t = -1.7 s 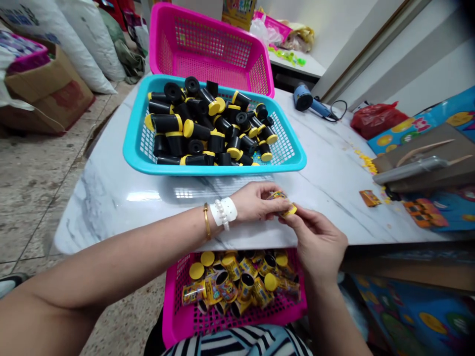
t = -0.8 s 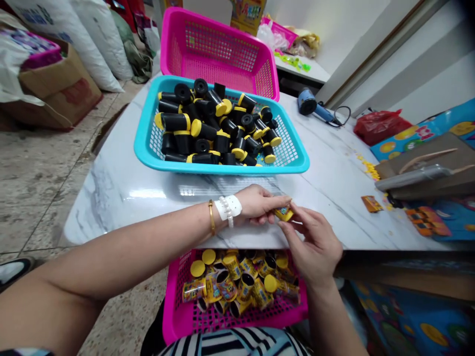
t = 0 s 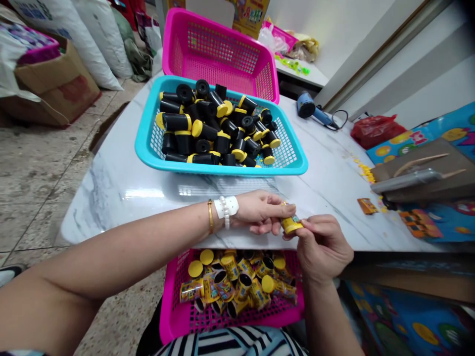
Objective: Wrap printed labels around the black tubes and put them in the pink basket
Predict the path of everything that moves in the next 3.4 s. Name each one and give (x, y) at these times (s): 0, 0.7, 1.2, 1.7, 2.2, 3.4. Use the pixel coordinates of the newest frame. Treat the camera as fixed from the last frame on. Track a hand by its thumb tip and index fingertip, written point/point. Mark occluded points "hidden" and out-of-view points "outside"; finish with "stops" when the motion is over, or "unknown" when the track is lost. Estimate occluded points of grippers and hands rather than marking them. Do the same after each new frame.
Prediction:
black tube with yellow cap and printed label: (290, 223) (274, 261) hidden hidden hidden hidden
small stack of flat printed labels: hidden (280, 204) (279, 207) (272, 205) (275, 205) (290, 213)
left hand: (309, 208)/(290, 223) (302, 219)/(281, 219) (280, 207)/(272, 213) (267, 195)/(265, 199) (282, 198)/(267, 201) (292, 196)/(283, 205)
right hand: (295, 226)/(302, 225) (283, 275)/(277, 273) (269, 158)/(274, 164) (274, 204)/(273, 206) (283, 200)/(282, 205) (300, 196)/(294, 209)

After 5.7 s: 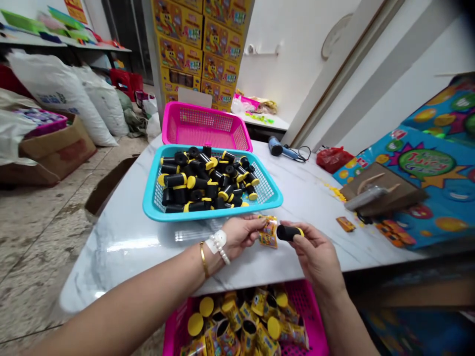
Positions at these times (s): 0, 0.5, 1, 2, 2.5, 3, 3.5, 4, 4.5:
black tube with yellow cap: (289, 233) (282, 230) (276, 243) (269, 234) (274, 235) (272, 237) (270, 246) (272, 249) hidden
yellow printed label sleeve: (269, 229) (272, 227) (271, 235) (265, 232) (271, 232) (268, 233) (269, 245) (272, 249) hidden
left hand: (270, 219)/(264, 225) (271, 218)/(268, 225) (286, 243)/(275, 239) (285, 240)/(276, 240) (278, 233)/(273, 237) (277, 233)/(270, 236) (282, 229)/(270, 245) (285, 234)/(273, 253) (276, 237)/(268, 239)
right hand: (293, 233)/(292, 227) (280, 238)/(291, 231) (284, 255)/(283, 239) (278, 249)/(280, 234) (276, 246)/(279, 234) (272, 245)/(272, 239) (276, 253)/(276, 240) (280, 255)/(283, 254) (287, 259)/(283, 258)

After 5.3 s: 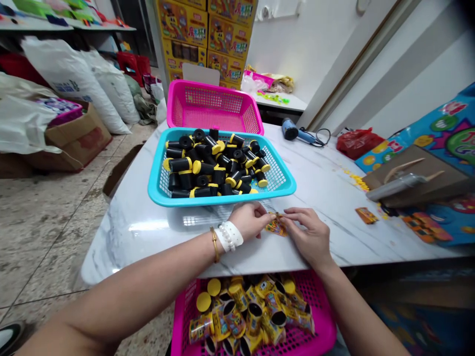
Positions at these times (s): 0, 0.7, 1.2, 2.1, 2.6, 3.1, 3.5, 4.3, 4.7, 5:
black tube with yellow cap: hidden hidden hidden hidden (272, 152) (299, 220) (296, 223) (285, 229) stops
yellow printed label sleeve: (276, 223) (301, 219) (291, 223) (278, 218) (276, 218) (278, 218) (280, 221) (276, 222) (281, 223) (282, 227)
left hand: (279, 218)/(271, 222) (290, 219)/(287, 233) (291, 218)/(291, 223) (275, 208)/(273, 216) (270, 209)/(272, 214) (272, 212)/(273, 213) (274, 213)/(274, 215) (296, 232)/(286, 229) (297, 225)/(288, 232) (295, 242)/(294, 234)
right hand: (284, 219)/(282, 219) (306, 213)/(301, 224) (296, 220)/(291, 226) (264, 165)/(261, 160) (275, 161)/(270, 149) (300, 228)/(303, 218) (294, 231)/(300, 222) (291, 244)/(294, 225) (292, 243)/(296, 228) (288, 244)/(294, 231)

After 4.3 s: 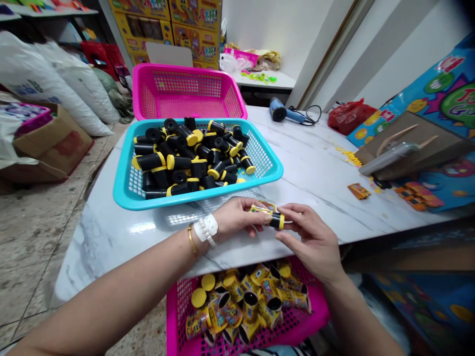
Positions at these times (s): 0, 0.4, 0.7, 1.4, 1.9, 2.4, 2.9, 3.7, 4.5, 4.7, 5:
black tube with yellow cap: (272, 219) (273, 218) (271, 218) (273, 219) (273, 227) (272, 230) (279, 274) hidden hidden hidden hidden
yellow printed label sleeve: (261, 213) (266, 213) (268, 216) (268, 215) (271, 224) (272, 229) (279, 274) hidden hidden hidden hidden
yellow printed label sleeve: hidden hidden hidden hidden hidden hidden hidden (266, 206) (265, 214) (269, 226) (268, 215)
small stack of flat printed labels: hidden hidden hidden hidden hidden (259, 209) (264, 216) (267, 215) (265, 222) (269, 233) (257, 223)
left hand: (281, 222)/(273, 218) (281, 214)/(275, 221) (282, 231)/(281, 222) (285, 219)/(271, 223) (283, 216)/(271, 226) (283, 212)/(269, 231) (273, 202)/(261, 218) (274, 210)/(264, 213) (269, 212)/(266, 215) (269, 216)/(270, 213) (264, 206)/(260, 212)
right hand: (279, 233)/(280, 213) (280, 231)/(281, 217) (277, 233)/(281, 219) (278, 229)/(275, 216) (279, 231)/(280, 224) (283, 233)/(286, 231) (285, 281)/(277, 284) (276, 211)/(274, 210) (272, 216)/(272, 209) (270, 215)/(267, 218) (279, 212)/(277, 214)

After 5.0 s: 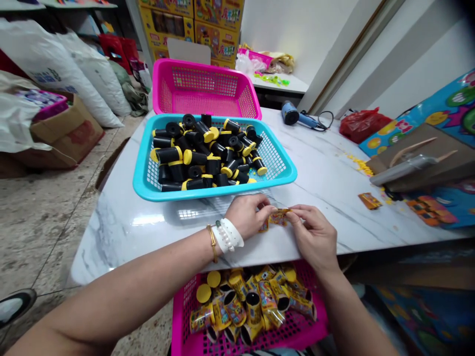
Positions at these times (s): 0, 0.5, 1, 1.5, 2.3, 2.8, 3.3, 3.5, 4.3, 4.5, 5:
black tube with yellow cap: hidden hidden hidden hidden (324, 179) (301, 210) (293, 215) (305, 212) (302, 212) (302, 213) (296, 217)
yellow printed label sleeve: (279, 217) (296, 213) (291, 214) (287, 211) (279, 208) (279, 210) (275, 209) (279, 209) stops
small stack of flat printed labels: (267, 223) (265, 227) (263, 231) stops
left hand: (275, 208)/(271, 213) (287, 209)/(285, 210) (293, 216)/(289, 217) (288, 212)/(278, 218) (276, 204)/(273, 207) (273, 201)/(272, 205) (271, 200)/(271, 205) (272, 202)/(272, 204) (274, 202)/(271, 207) (273, 201)/(271, 207) (278, 200)/(275, 209)
right hand: (290, 214)/(288, 217) (306, 208)/(298, 221) (296, 216)/(292, 225) (282, 180)/(284, 184) (326, 183)/(327, 167) (306, 216)/(308, 204) (301, 222)/(302, 209) (312, 213)/(308, 204) (307, 215)/(306, 208) (310, 214)/(308, 209) (302, 221)/(302, 213)

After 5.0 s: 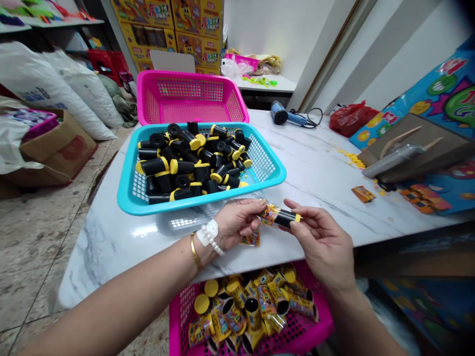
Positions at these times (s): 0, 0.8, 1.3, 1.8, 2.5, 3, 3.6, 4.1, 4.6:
black tube with yellow cap: (286, 219) (277, 225) (276, 223) (270, 223) (275, 225) (275, 225) (279, 229) (270, 234) (277, 245)
yellow printed label sleeve: (269, 214) (273, 223) (273, 221) (267, 222) (273, 223) (273, 224) (277, 228) (270, 232) (276, 243)
left hand: (268, 203)/(266, 212) (284, 223)/(279, 223) (283, 220)/(277, 217) (286, 231)/(278, 220) (281, 237)/(278, 224) (290, 233)/(281, 219) (285, 215)/(269, 235) (273, 211)/(268, 235) (277, 212)/(269, 221)
right hand: (292, 222)/(293, 215) (283, 235)/(283, 217) (281, 235)/(284, 219) (283, 225)/(281, 223) (284, 240)/(285, 221) (281, 228)/(280, 219) (280, 232)/(275, 216) (271, 244)/(269, 231) (288, 253)/(290, 244)

